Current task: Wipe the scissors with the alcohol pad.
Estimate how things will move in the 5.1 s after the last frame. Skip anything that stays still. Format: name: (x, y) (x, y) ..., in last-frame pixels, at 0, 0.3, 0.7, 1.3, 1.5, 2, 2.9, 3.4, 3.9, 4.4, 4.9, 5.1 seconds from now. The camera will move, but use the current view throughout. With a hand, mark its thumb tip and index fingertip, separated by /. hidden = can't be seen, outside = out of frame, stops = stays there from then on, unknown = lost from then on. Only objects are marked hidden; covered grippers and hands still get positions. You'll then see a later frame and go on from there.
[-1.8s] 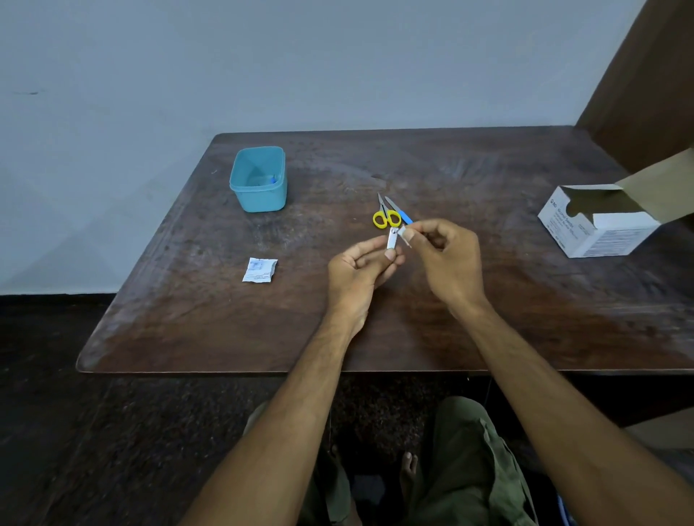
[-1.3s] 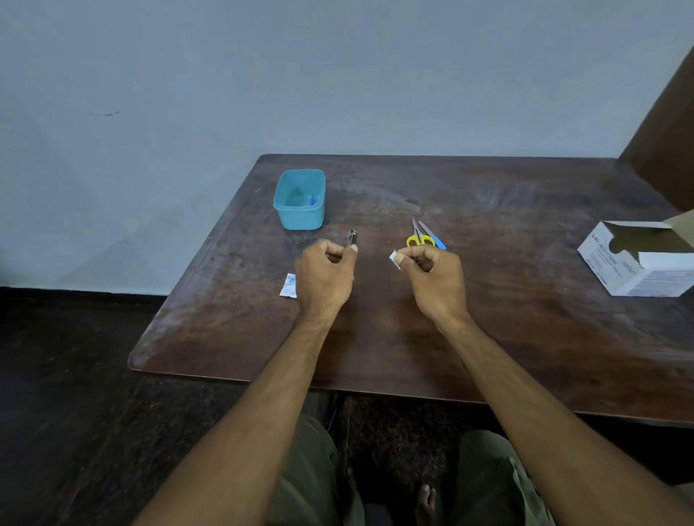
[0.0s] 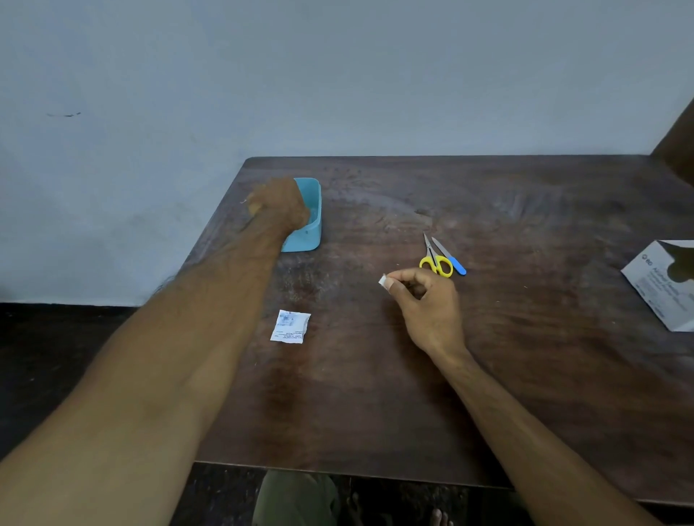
white alcohol pad: (384, 281) (388, 281) (429, 274) (480, 289) (482, 292) (478, 300) (436, 301) (444, 287) (451, 279) (429, 307) (439, 297) (430, 306)
yellow-handled scissors: (434, 259) (434, 259) (434, 259) (436, 265) (430, 261) (436, 298) (440, 313) stops
left hand: (304, 212)/(282, 194) (297, 209)/(282, 194) (385, 187)/(371, 195) (413, 262)/(407, 261) (404, 265)/(405, 276) (423, 311)/(424, 304) (430, 319)/(436, 311) (431, 317)/(438, 314) (430, 316)/(433, 311) stops
right hand: (384, 277)/(384, 281) (388, 276)/(387, 280) (430, 265)/(429, 265) (481, 279)/(479, 279) (486, 284)/(483, 283) (481, 293)/(483, 292) (444, 303)/(439, 304) (451, 285)/(445, 288) (455, 276)/(452, 278) (438, 305)/(432, 308) (451, 294)/(443, 298) (441, 305)/(435, 307)

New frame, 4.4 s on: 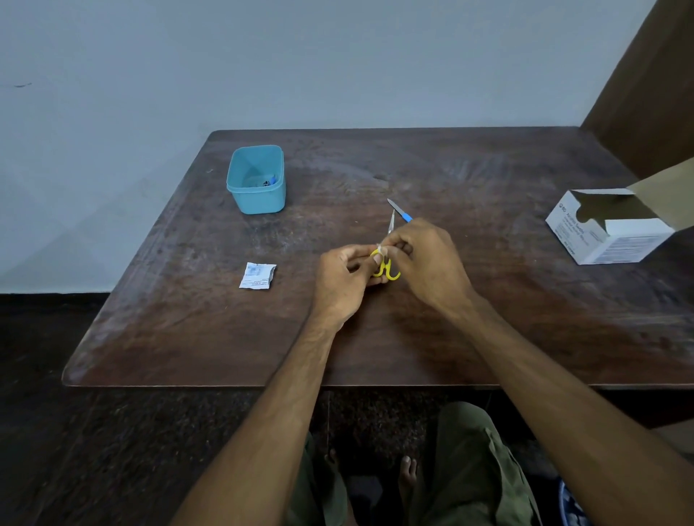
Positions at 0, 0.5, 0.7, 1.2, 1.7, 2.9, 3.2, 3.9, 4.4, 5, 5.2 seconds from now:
white alcohol pad: (380, 249) (388, 241) (381, 249) (384, 240) (398, 228) (381, 209) (379, 218) (366, 210) (354, 221) (351, 229) (353, 230)
yellow-handled scissors: (387, 255) (390, 257) (387, 259) (389, 260) (393, 261) (377, 242) (377, 241) (367, 236) (358, 235) stops
left hand: (378, 256)/(381, 252) (379, 258)/(384, 254) (378, 257)/(383, 255) (382, 258)/(384, 257) (382, 259)/(384, 258) (363, 246)/(373, 242) (362, 246)/(374, 242) (357, 244)/(370, 245) (350, 243)/(367, 245) (365, 269)/(378, 258) (358, 241)/(379, 241)
right hand: (387, 247)/(382, 251) (397, 237)/(392, 242) (389, 247)/(385, 250) (389, 234)/(387, 237) (405, 222)/(400, 224) (383, 206)/(380, 210) (381, 213)/(379, 216) (369, 207)/(368, 211) (360, 216)/(358, 222) (356, 227)/(355, 234) (360, 229)/(356, 234)

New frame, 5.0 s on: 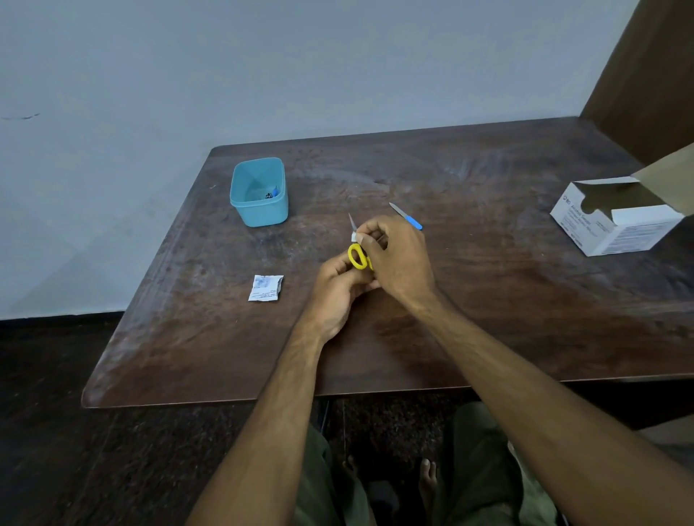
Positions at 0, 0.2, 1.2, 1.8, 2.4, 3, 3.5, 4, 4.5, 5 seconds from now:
white alcohol pad: (355, 236) (357, 236) (362, 217) (359, 212) (364, 233) (367, 246) (362, 233) (359, 228) (378, 230) (375, 235)
left hand: (371, 274)/(384, 263) (363, 248)/(383, 246) (350, 242)/(380, 253) (349, 243)/(380, 254) (348, 242)/(377, 248) (351, 244)/(377, 251) (349, 242)/(378, 248) (348, 240)/(375, 246) (378, 255)/(372, 244) (370, 260)/(360, 233)
right hand: (359, 234)/(359, 240) (363, 235)/(360, 240) (369, 212)/(365, 220) (360, 206)/(361, 216) (371, 231)/(366, 236) (373, 242)/(370, 247) (373, 231)/(368, 236) (367, 225)/(364, 232) (379, 222)/(379, 229) (381, 230)/(378, 234)

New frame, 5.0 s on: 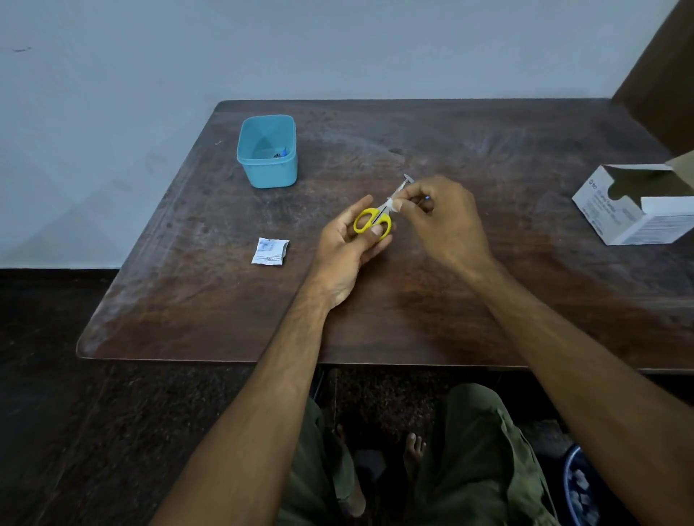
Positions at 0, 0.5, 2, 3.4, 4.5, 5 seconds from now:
white alcohol pad: (390, 204) (378, 207) (357, 208) (369, 214) stops
yellow-handled scissors: (380, 214) (374, 211) (368, 219) (375, 203) stops
left hand: (382, 230)/(373, 202) (382, 236)/(373, 202) (381, 236)/(390, 223) (358, 211)/(373, 203) (359, 212)/(371, 204) (351, 205)/(365, 203)
right hand: (398, 200)/(394, 204) (383, 203)/(383, 202) (365, 203)/(364, 205) (377, 217)/(372, 218) (383, 218)/(379, 218) (380, 217)/(380, 217)

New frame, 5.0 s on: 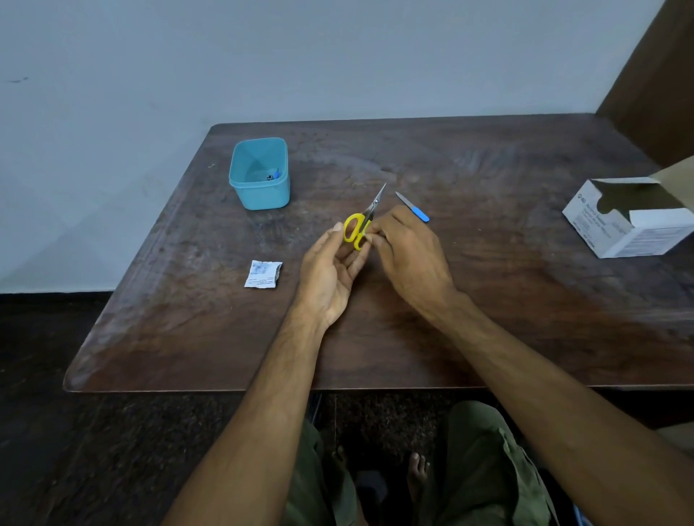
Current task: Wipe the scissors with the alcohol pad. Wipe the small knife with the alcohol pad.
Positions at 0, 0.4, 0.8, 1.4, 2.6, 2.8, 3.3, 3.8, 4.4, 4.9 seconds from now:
white alcohol pad: (367, 235) (383, 237) (368, 235) (362, 237) (362, 231) (363, 231) (347, 214) (343, 202) (351, 209) (361, 213)
yellow-handled scissors: (363, 221) (369, 228) (364, 232) (358, 232) (359, 233) (365, 236) (336, 221) (248, 157) (257, 175) (263, 177)
left hand: (343, 227)/(357, 224) (367, 245)/(356, 219) (361, 245)/(354, 220) (349, 242)/(352, 219) (350, 240)/(340, 216) (353, 242)/(350, 221) (322, 235)/(322, 238) (252, 149)/(244, 163) (268, 163)/(241, 156) (277, 177)/(243, 167)
right hand: (372, 237)/(372, 237) (386, 238)/(384, 236) (372, 233)/(369, 233) (373, 237)/(369, 239) (365, 228)/(361, 231) (366, 228)/(362, 231) (348, 207)/(348, 213) (345, 193)/(344, 198) (352, 200)/(352, 207) (360, 205)/(360, 211)

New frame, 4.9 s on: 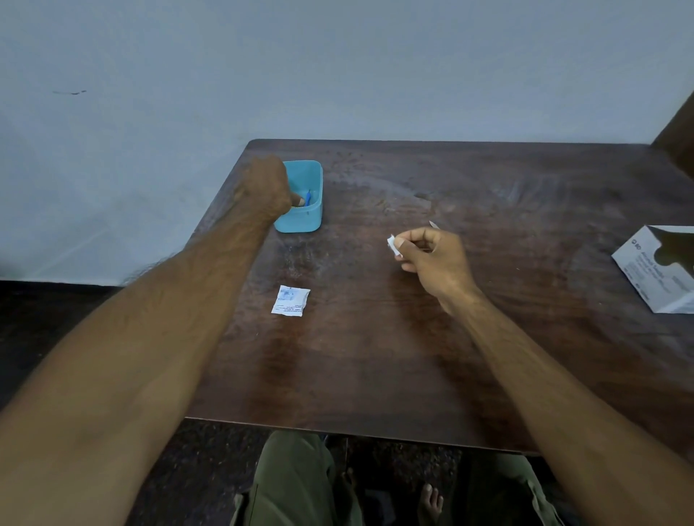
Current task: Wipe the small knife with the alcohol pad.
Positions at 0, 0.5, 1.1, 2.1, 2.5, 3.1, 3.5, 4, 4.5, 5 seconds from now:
white alcohol pad: (394, 245) (420, 251) (491, 257) (479, 265) (442, 265) (421, 268) (426, 260) (443, 238) (438, 241) (435, 256)
small blue-handled knife: (436, 227) (436, 227) hidden (444, 258) (439, 269) (432, 274) (433, 270) (439, 266) (433, 256) (434, 255)
left hand: (311, 201)/(278, 188) (343, 185)/(336, 197) (466, 232)/(433, 234) (426, 274)/(431, 279) (431, 285)/(428, 291) (430, 282)/(422, 289) (428, 283)/(423, 288) (426, 280)/(428, 288) (419, 274)/(425, 278) (420, 274)/(425, 279)
right hand: (394, 237)/(393, 244) (421, 242)/(420, 248) (497, 248)/(493, 252) (484, 258)/(483, 262) (446, 263)/(442, 262) (428, 267)/(425, 265) (437, 258)/(430, 261) (450, 237)/(441, 238) (443, 239)/(442, 240) (441, 253)/(437, 253)

